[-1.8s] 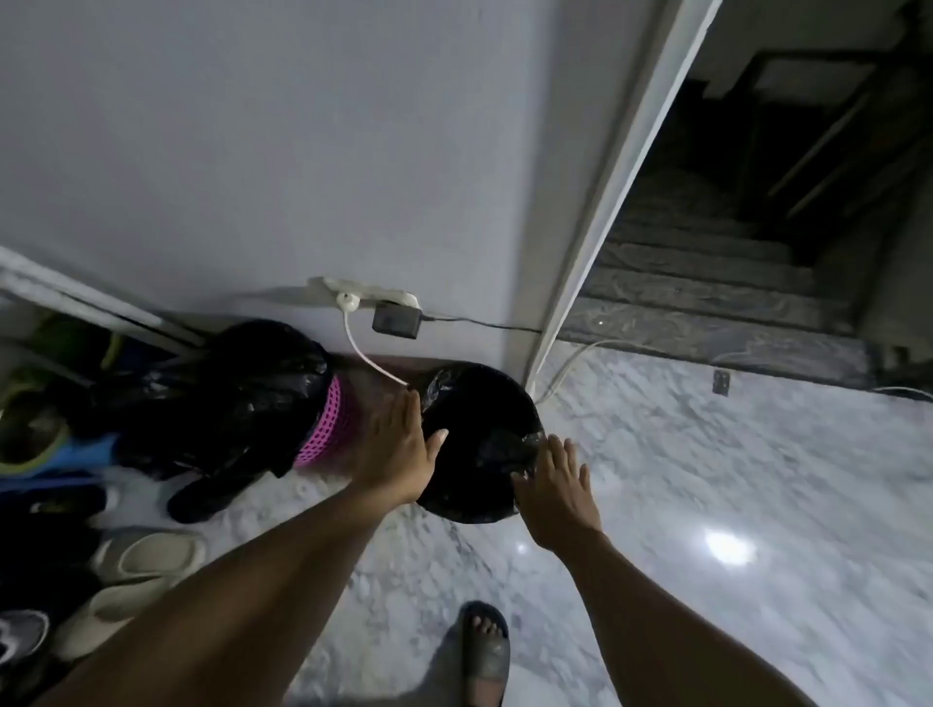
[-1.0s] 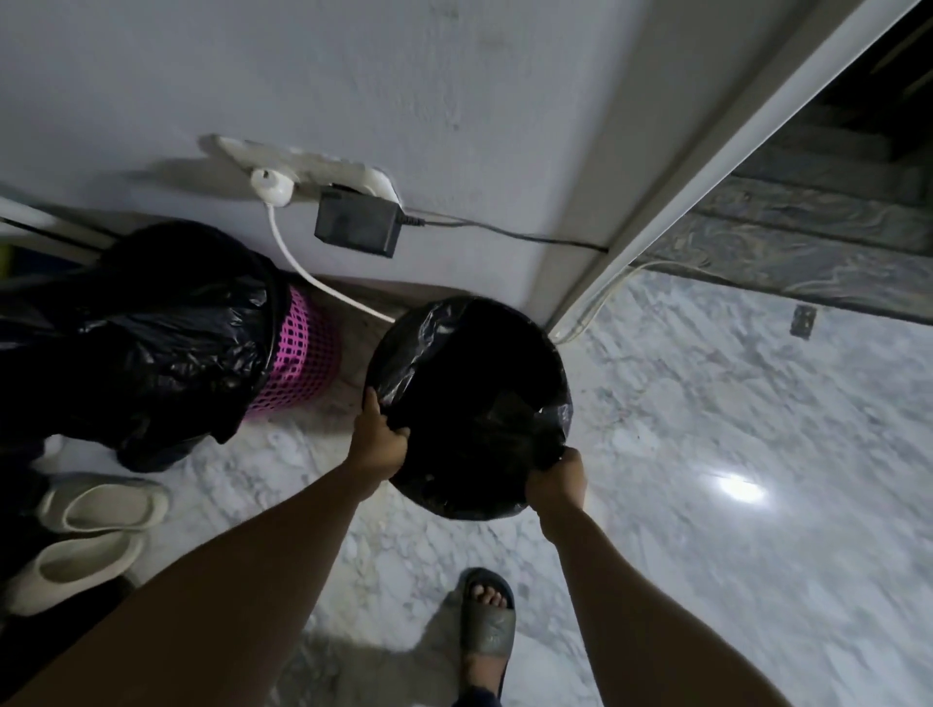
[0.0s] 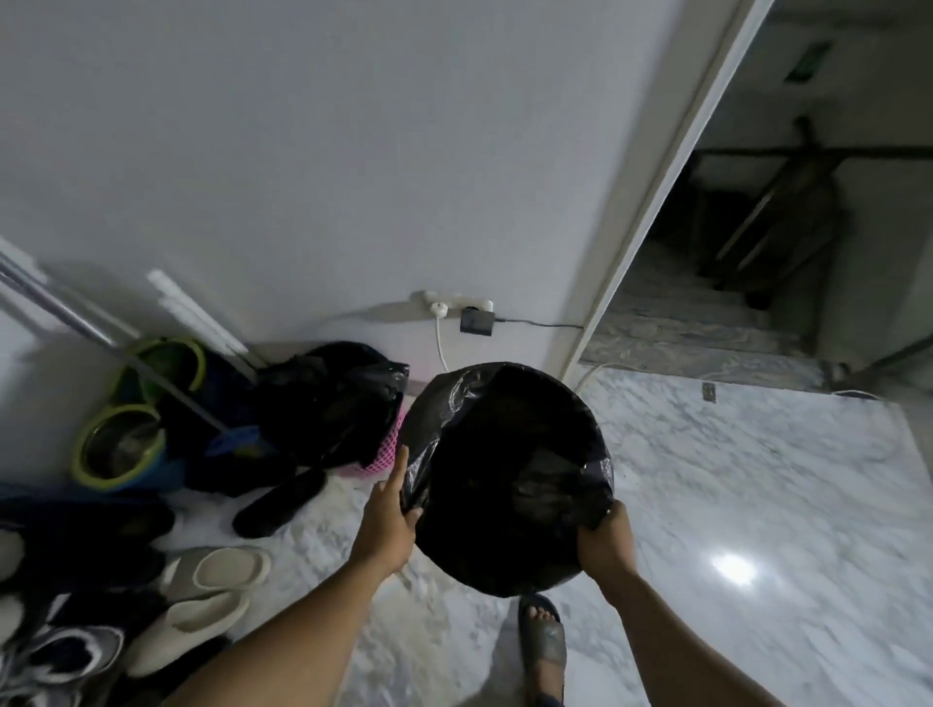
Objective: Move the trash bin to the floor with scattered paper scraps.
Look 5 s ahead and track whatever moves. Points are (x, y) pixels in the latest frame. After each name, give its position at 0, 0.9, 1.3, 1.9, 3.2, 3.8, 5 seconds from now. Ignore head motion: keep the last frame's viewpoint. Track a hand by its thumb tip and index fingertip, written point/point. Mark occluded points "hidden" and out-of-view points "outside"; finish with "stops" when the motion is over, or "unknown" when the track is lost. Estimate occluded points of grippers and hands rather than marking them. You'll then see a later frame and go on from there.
black trash bin with bag liner: (504, 478) hidden hidden hidden outside outside outside
left hand: (415, 507)/(402, 445) outside unknown

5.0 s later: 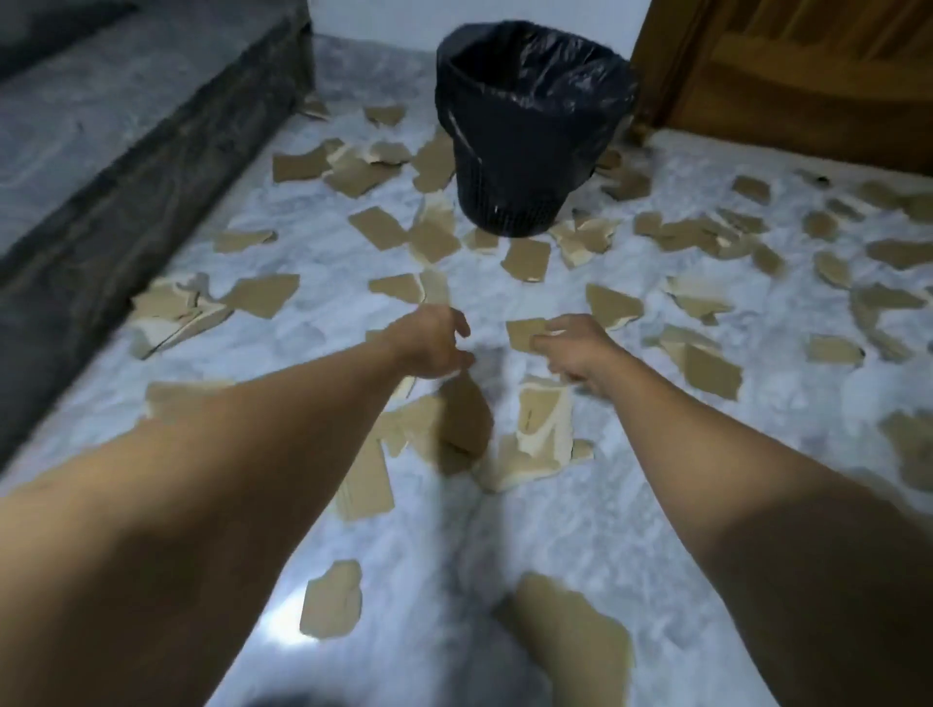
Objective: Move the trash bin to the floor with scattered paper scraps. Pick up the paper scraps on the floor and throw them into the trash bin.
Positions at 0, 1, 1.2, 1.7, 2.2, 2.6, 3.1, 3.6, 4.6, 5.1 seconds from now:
bunch of brown paper scraps: (331, 599) (383, 566) (395, 562) (395, 570) (366, 497) (373, 508) (375, 508) (413, 474) (412, 446) (400, 491)
bunch of large brown paper scraps: (574, 641) (566, 637) (544, 611) (527, 589) (511, 569) (462, 454) (446, 439) (539, 378) (534, 440) (553, 388)
left hand: (476, 356)/(461, 331) (413, 566)/(382, 524) (420, 613)/(395, 531) (385, 611)/(394, 540) (373, 443)/(351, 445) (379, 482)/(339, 448) (389, 490)/(353, 470) (432, 460)/(412, 442) (428, 415)/(402, 391) (422, 473)/(389, 433)
right hand: (525, 337)/(541, 334) (519, 599)/(533, 563) (502, 589)/(515, 534) (504, 585)/(501, 518) (483, 561)/(479, 507) (455, 412)/(474, 410) (447, 418)/(486, 396) (534, 358)/(549, 365) (541, 425)/(566, 415) (534, 375)/(557, 364)

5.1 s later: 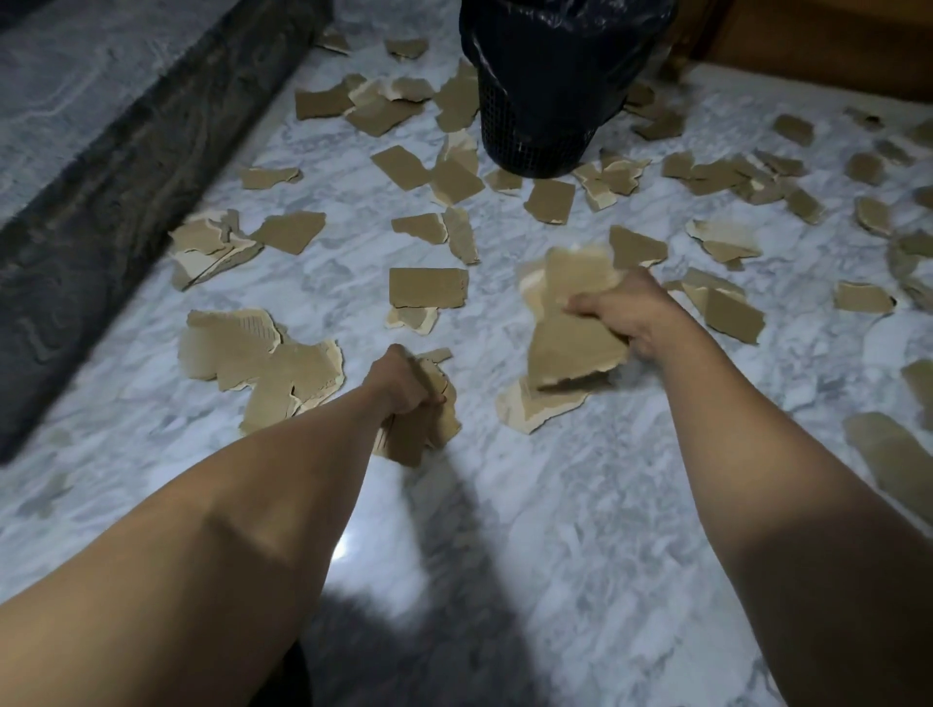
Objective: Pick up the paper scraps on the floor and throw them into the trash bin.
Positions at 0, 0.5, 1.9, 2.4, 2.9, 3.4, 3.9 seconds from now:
bunch of brown paper scraps: (423, 414) (423, 412) (411, 443) (365, 452) (358, 428) (329, 420) (346, 430)
bunch of large brown paper scraps: (571, 321) (558, 427) (502, 389) (481, 419) (448, 407) (434, 436) (445, 375)
left hand: (443, 398)/(412, 363) (430, 397)/(405, 363) (440, 445)/(432, 406) (388, 441)/(384, 430) (381, 404)/(373, 398) (347, 385)/(321, 389) (370, 403)/(338, 388)
right hand: (554, 303)/(576, 296) (534, 419)/(560, 377) (481, 369)/(501, 371) (450, 410)/(476, 392) (422, 394)/(446, 382) (410, 445)/(439, 406) (429, 357)/(450, 357)

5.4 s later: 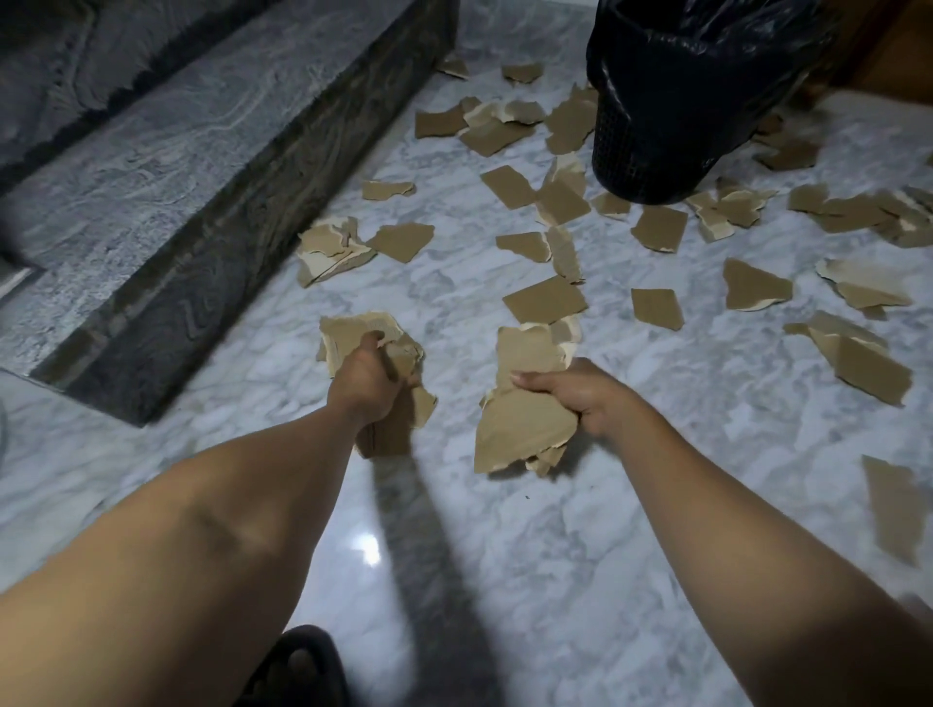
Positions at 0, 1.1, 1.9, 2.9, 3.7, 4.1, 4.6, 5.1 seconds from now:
bunch of brown paper scraps: (397, 396) (460, 386) (382, 396) (445, 345) (441, 301) outside (653, 52) hidden
bunch of large brown paper scraps: (525, 405) (541, 452) (495, 378) (548, 321) (597, 141) outside hidden hidden
left hand: (403, 375)/(378, 332) (450, 377)/(488, 305) (401, 375)/(352, 362) (459, 316)/(420, 299) (455, 259)/(419, 262) outside outside (508, 44)/(482, 24)
right hand: (504, 382)/(522, 384) (508, 434)/(550, 420) (477, 356)/(503, 359) (536, 298)/(574, 294) (559, 113)/(623, 97) outside outside (604, 29)/(618, 34)

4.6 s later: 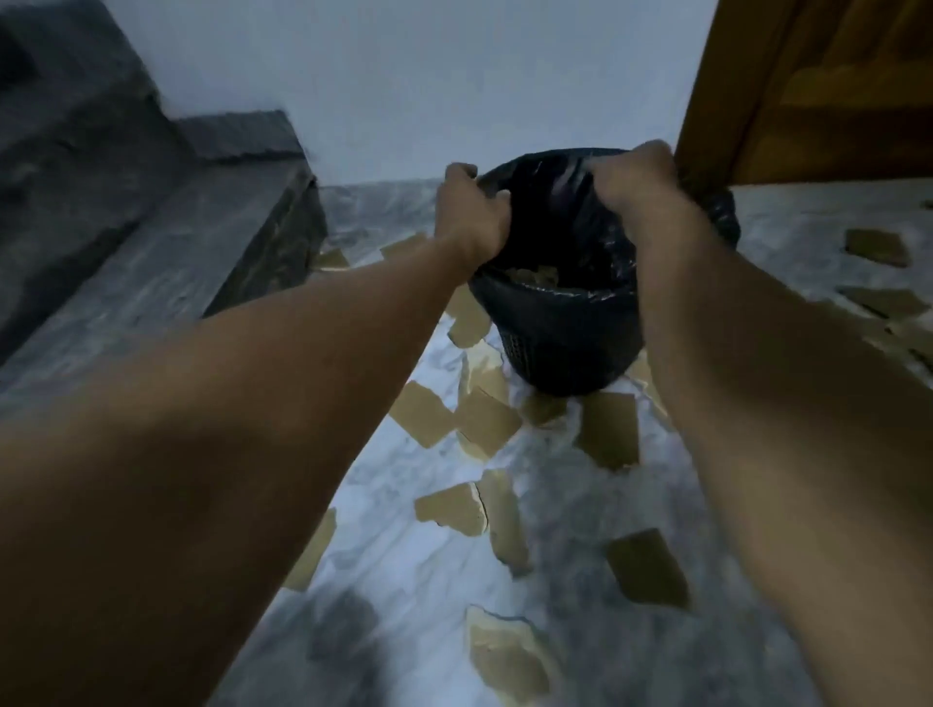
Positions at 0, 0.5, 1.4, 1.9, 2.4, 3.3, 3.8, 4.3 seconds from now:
bunch of cream and brown paper scraps: (200, 615) (200, 615) (250, 599) (246, 590) (205, 602) (293, 570) (305, 492) (307, 496)
small bunch of tan paper scraps: hidden hidden hidden (308, 509) (273, 545) (357, 529) (423, 507) (419, 522)
left hand: (506, 194)/(474, 179) (349, 328)/(314, 301) (249, 648)/(231, 571) (230, 592)/(228, 587) (210, 588)/(216, 599) (301, 604)/(258, 562) (305, 514)/(290, 458) (307, 515)/(290, 477)
right hand: (597, 166)/(616, 166) (465, 277)/(484, 276) (250, 565)/(279, 559) (303, 506)/(305, 500) (252, 587)/(286, 560) (330, 548)/(389, 499) (410, 520)/(435, 475) (420, 531)/(415, 490)

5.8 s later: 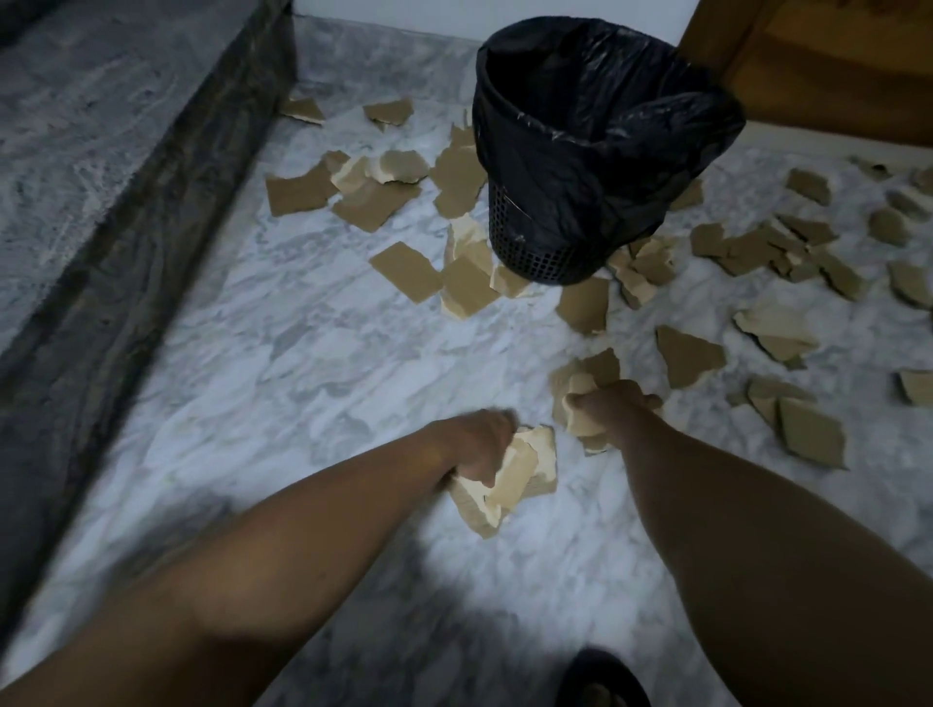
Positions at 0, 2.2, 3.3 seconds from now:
black trash bin with bag liner: (590, 146) (918, 46) outside
bunch of cream and brown paper scraps: (506, 477) (899, 36) (899, 36)
left hand: (491, 478)/(503, 436) outside outside
right hand: (559, 393)/(608, 402) outside outside

